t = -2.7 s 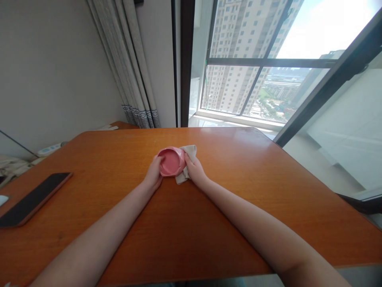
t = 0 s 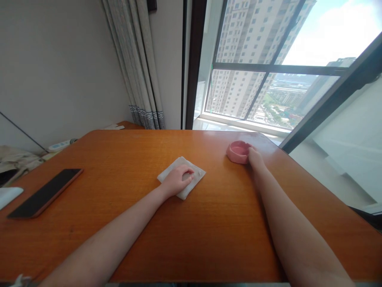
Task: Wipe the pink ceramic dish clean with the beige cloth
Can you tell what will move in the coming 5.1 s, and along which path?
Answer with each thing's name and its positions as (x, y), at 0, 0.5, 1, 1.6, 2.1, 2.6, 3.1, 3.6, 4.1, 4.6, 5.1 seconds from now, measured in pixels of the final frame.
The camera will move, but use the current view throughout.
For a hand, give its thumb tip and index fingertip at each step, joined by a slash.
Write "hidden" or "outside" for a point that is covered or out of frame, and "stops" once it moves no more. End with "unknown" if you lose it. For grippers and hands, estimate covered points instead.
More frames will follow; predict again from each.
beige cloth: (181, 177) (181, 177) (181, 177) (181, 176) (184, 168) (198, 163) (206, 165) (197, 171) (200, 168) (196, 173) (193, 172)
left hand: (194, 178)/(195, 175) (193, 177)/(196, 175) (196, 184)/(197, 176) (190, 181)/(192, 181) (176, 160)/(176, 157) (164, 159)/(164, 158) (191, 176)/(192, 162) (163, 154)/(161, 153) (176, 166)/(172, 148) (175, 161)/(176, 156) (172, 163)/(174, 153)
right hand: (248, 150)/(245, 145) (251, 148)/(250, 146) (255, 151)/(251, 147) (252, 148)/(256, 140) (193, 179)/(187, 172) (219, 168)/(220, 165) (202, 172)/(200, 163) (203, 173)/(202, 166) (202, 169)/(205, 161) (200, 170)/(199, 167) (209, 164)/(209, 157)

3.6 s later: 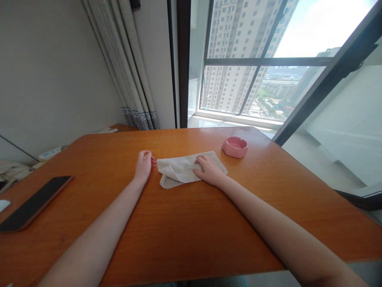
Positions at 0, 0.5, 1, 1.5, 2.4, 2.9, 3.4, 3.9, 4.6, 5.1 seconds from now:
beige cloth: (190, 169) (192, 166) (188, 171) (186, 170) (186, 167) (189, 161) (169, 166) (175, 167) (178, 165) (195, 177)
left hand: (154, 154)/(152, 154) (167, 166)/(163, 148) (167, 161)/(167, 156) (164, 163)/(165, 153) unknown
right hand: (195, 170)/(194, 164) (194, 167)/(197, 159) (191, 168)/(191, 165) (201, 162)/(201, 154) (203, 159)/(201, 155) (194, 165)/(199, 156) (183, 180)/(180, 173) (191, 173)/(182, 172) (194, 159)/(190, 152) (194, 182)/(200, 184)

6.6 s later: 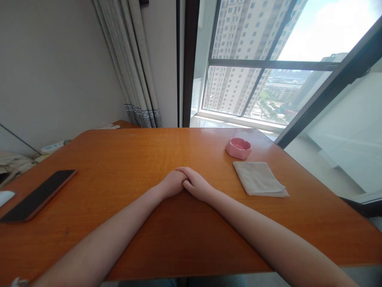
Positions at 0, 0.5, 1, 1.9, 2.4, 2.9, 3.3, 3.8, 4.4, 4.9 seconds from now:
pink ceramic dish: (239, 147) (239, 147) (239, 147) (194, 156) (172, 147) (120, 152) stops
beige cloth: (258, 178) (258, 178) (258, 178) (258, 178) (258, 178) (258, 178) (258, 178) (214, 181) (134, 184) hidden
left hand: (187, 181)/(194, 180) (187, 181)/(193, 181) (184, 182)/(184, 186) (189, 173)/(191, 158) (177, 162)/(172, 160) (134, 154)/(127, 152) (137, 154)/(130, 150) (196, 181)/(201, 178) (133, 202)/(139, 200) unknown
right hand: (186, 182)/(175, 171) (186, 182)/(175, 171) (230, 149)/(238, 138) (195, 169)/(199, 163) (190, 174)/(190, 155) (190, 176)/(187, 166) (215, 159)/(212, 157) (209, 165)/(207, 161) (210, 161)/(205, 161) (209, 160)/(204, 160)

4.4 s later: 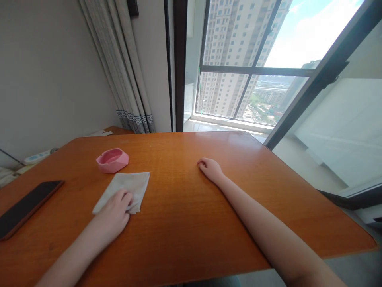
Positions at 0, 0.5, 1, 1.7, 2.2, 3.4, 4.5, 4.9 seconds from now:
pink ceramic dish: (113, 160) (113, 160) (113, 160) (113, 160) (113, 160) hidden (183, 168) (178, 169)
beige cloth: (124, 192) hidden hidden (86, 195) stops
right hand: (202, 164)/(197, 165) (201, 164)/(196, 164) (200, 164)/(195, 164) (180, 166)/(179, 168) (181, 167)/(180, 168) (182, 166)/(179, 157) (186, 155)/(181, 157) (187, 155)/(182, 152)

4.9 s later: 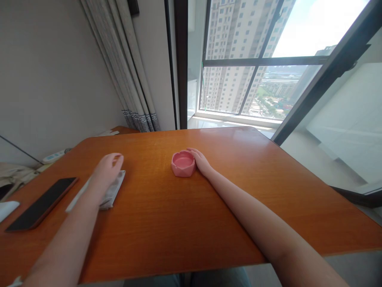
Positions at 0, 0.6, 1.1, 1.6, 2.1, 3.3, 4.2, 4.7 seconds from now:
pink ceramic dish: (183, 163) (183, 163) (183, 163) (183, 163) (181, 164) (164, 159) (165, 158) (168, 158)
beige cloth: (98, 191) (143, 179) (179, 170) (184, 149) (192, 163) (178, 161) (179, 162) (182, 161)
right hand: (192, 152)/(186, 149) (194, 148)/(188, 147) (192, 151)/(185, 153) (185, 148)/(182, 146) (180, 175)/(184, 172) (179, 169)/(174, 168) (176, 169)/(175, 169) (181, 167)/(179, 167)

